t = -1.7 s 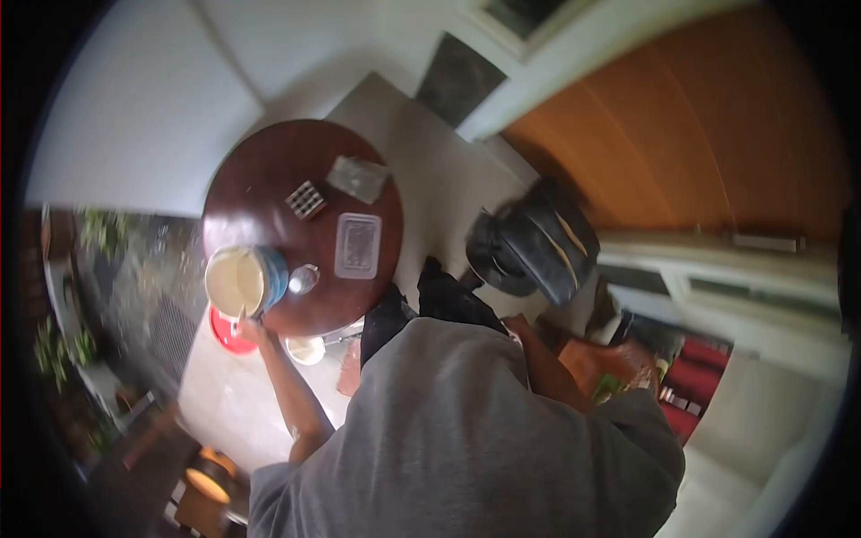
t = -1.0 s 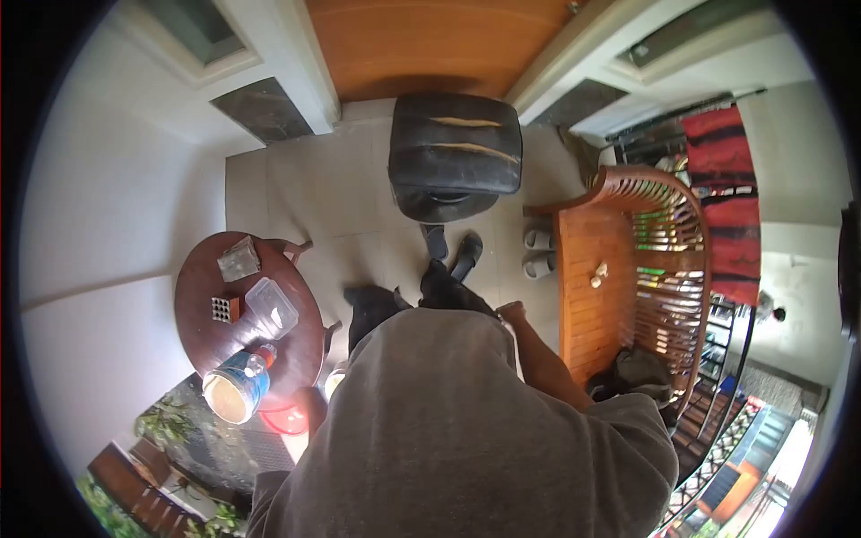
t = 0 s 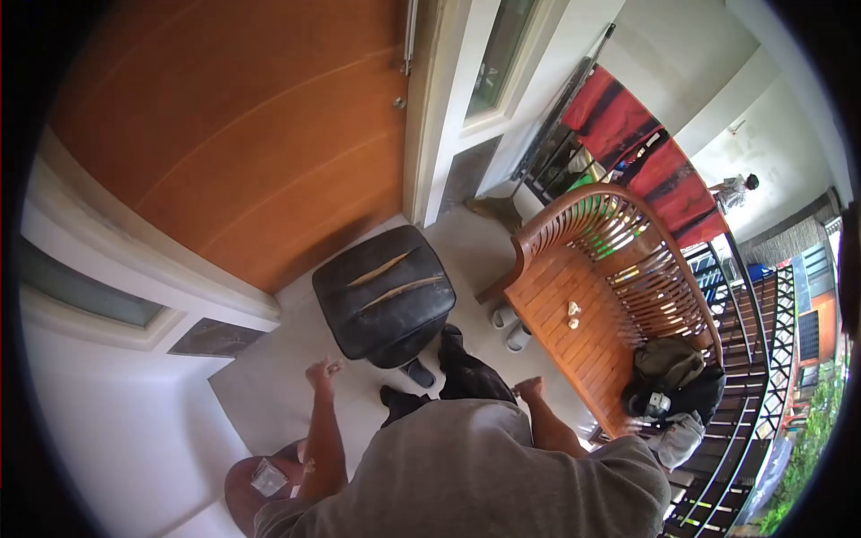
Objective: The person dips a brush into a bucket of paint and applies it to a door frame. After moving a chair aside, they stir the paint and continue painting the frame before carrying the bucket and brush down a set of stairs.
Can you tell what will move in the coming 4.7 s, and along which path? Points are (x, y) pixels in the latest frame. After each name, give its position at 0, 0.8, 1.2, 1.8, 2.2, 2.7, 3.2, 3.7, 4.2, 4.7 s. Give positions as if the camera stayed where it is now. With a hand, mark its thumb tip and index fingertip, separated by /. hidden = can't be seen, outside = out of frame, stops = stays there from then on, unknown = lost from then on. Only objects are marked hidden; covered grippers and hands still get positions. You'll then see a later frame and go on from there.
black stool with torn seat: (385, 292) (385, 292) (385, 292) (379, 293) (365, 332) (308, 364) (271, 344) (256, 361) (240, 381) (233, 396)
left hand: (327, 356)/(328, 362) (387, 360)/(397, 371) (378, 368)/(381, 378) (327, 311)/(335, 324) (312, 372)/(321, 377) (246, 428)/(257, 433) (209, 392)/(227, 408) (205, 393)/(218, 405) (202, 405)/(212, 415) (190, 417)/(201, 427)
right hand: (515, 382)/(515, 389) (512, 297)/(504, 311) (456, 283)/(459, 286) (430, 265)/(438, 269) (431, 289)/(436, 289) (376, 298)/(384, 300) (313, 267)/(317, 278) (287, 296)/(287, 303) (252, 341)/(253, 354) (251, 364)/(258, 372)

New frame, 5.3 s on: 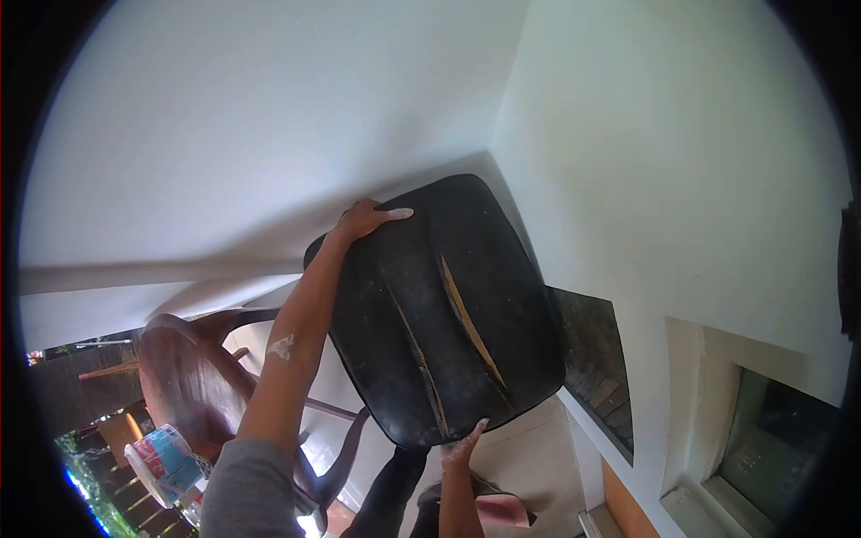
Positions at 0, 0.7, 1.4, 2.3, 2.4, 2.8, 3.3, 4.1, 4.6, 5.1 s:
black stool with torn seat: (437, 312) (430, 316) (320, 483) stops
white paintbrush: hidden hidden (151, 435) (151, 435) (151, 435) (151, 435) (151, 435) (157, 440) (149, 459) (160, 449)
left hand: (408, 211)/(384, 211) (414, 399)/(410, 370) outside outside outside outside outside outside outside outside
right hand: (487, 421)/(469, 404) (486, 418)/(470, 414) outside outside outside outside (143, 501)/(146, 500) (136, 476)/(135, 471) (125, 488)/(126, 486) (135, 476)/(136, 474)

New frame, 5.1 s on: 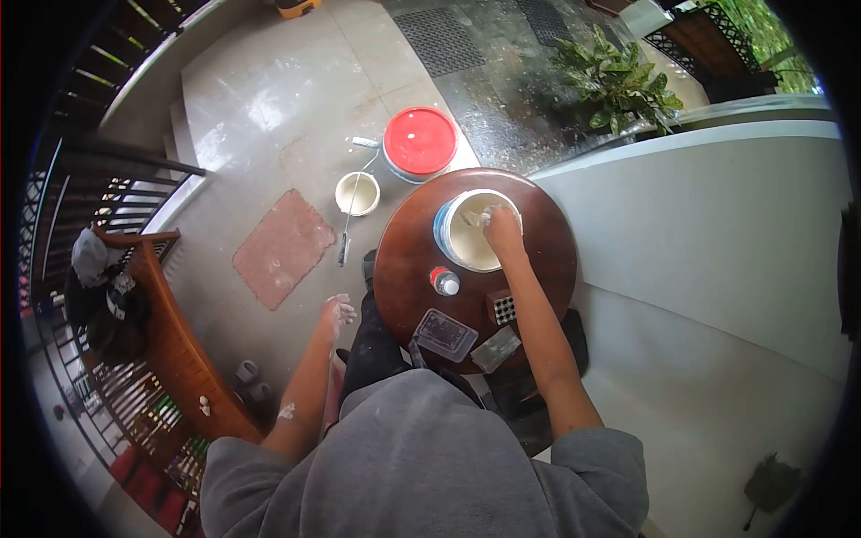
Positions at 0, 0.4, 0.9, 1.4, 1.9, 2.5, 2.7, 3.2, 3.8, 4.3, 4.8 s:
white paintbrush: (479, 218) (498, 223) (518, 225) (487, 217) (486, 219) (478, 223) (482, 222) (500, 227) (493, 218) (474, 231) (484, 234)
left hand: (343, 296)/(347, 298) (343, 291)/(344, 297) (372, 305)/(372, 310) (347, 322)/(349, 327) (343, 312)/(345, 317) (340, 313)/(341, 318) (339, 316)/(341, 322) (359, 324)/(361, 328) (345, 340)/(348, 344) (338, 331)/(341, 335) (433, 328)/(421, 319)
right hand: (493, 221)/(491, 219) (519, 221)/(520, 216) (541, 238)/(543, 232) (494, 225)/(492, 223) (496, 223)/(493, 219) (492, 223)/(490, 221) (499, 224)/(498, 224) (523, 235)/(524, 228) (505, 227)/(504, 225) (486, 236)/(485, 231) (496, 240)/(496, 235)

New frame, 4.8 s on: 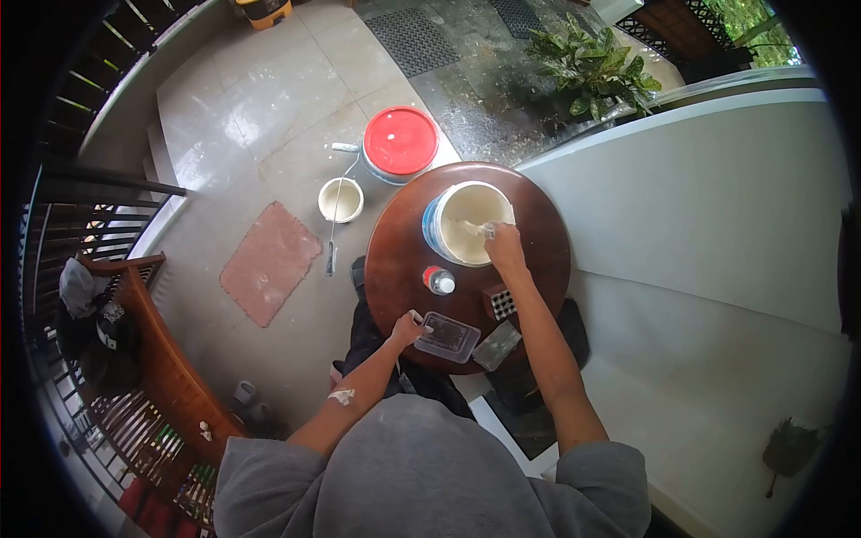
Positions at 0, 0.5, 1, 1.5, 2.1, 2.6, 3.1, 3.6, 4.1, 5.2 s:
white paintbrush: (475, 229) (473, 219) (468, 218) (477, 222) (481, 258) (481, 251) (481, 244) (501, 244) (506, 264) (442, 269)
clear plastic container: (447, 338) (440, 338) (417, 324) (407, 318) (431, 317) stops
left hand: (431, 330)/(418, 322) (421, 327)/(413, 326) (392, 318)/(389, 320) (380, 317)/(378, 318) (402, 329)/(395, 329) (391, 354)/(390, 355) (372, 386)/(374, 385) (364, 421)/(363, 424) (322, 406)/(325, 406) (270, 376)/(273, 376)
right hand: (489, 232)/(489, 227) (491, 220)/(488, 218) (483, 217)/(480, 217) (497, 223)/(497, 219) (504, 256)/(505, 251) (518, 245)/(517, 242) (523, 263)/(521, 257) (534, 278)/(531, 271) (501, 302)/(494, 295) (447, 298)/(453, 301)

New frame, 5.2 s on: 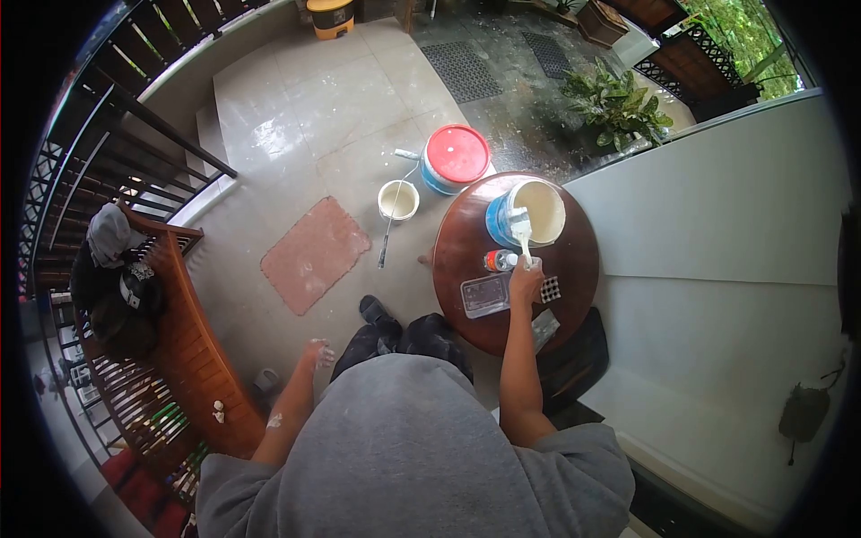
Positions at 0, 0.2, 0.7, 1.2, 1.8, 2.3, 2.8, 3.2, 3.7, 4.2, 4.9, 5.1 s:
white paintbrush: (522, 233) (538, 216) (535, 232) (537, 232) hidden hidden (559, 201) (580, 195) (572, 214) (572, 221) (540, 207) (535, 203)
left hand: (327, 340)/(328, 343) (325, 349)/(326, 352) (324, 325)/(326, 328) (320, 345)/(324, 350) (324, 339)/(326, 342) (364, 242)/(365, 244) (424, 173)/(438, 171) (514, 151)/(531, 158) (568, 154)/(589, 174) (568, 167)/(590, 190) (531, 165)/(553, 186) (520, 166)/(542, 180)
right hand: (525, 255)/(527, 261) (538, 241)/(536, 246) (540, 255)/(544, 263) (525, 246)/(529, 248) (468, 223)/(476, 227) (485, 217)/(489, 225) (554, 222)/(539, 224) (582, 224)/(569, 245) (563, 249)/(544, 261) (554, 259)/(535, 264) (523, 249)/(495, 262) (517, 242)/(492, 253)

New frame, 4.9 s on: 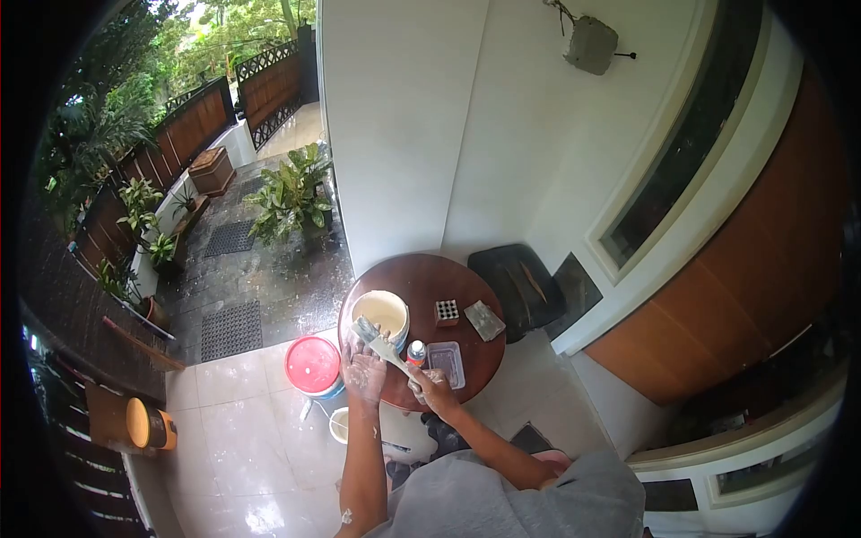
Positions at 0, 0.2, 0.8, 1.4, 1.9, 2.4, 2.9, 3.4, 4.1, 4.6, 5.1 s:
white paintbrush: (381, 347) (377, 349) (383, 311) (385, 310) (397, 310) (393, 307) (376, 316) (373, 317) (384, 323) (373, 310) (371, 318)
left hand: (345, 343)/(363, 326) (344, 350)/(356, 332) (316, 358)/(327, 345) (318, 372)/(328, 363) (315, 395)/(322, 387) (317, 397)/(323, 390) (286, 427)/(292, 420) (229, 473)/(236, 469) (288, 430)/(299, 427) (254, 400)/(268, 402) (220, 378)/(230, 378)
right hand: (411, 366)/(420, 389) (406, 369)/(412, 389) (411, 324)/(421, 340) (407, 311)/(420, 320) (415, 312)/(421, 332) (409, 315)/(412, 325) (388, 327)/(395, 341) (373, 328)/(373, 339) (381, 337)/(396, 336) (366, 325)/(382, 329) (366, 334)/(381, 338)

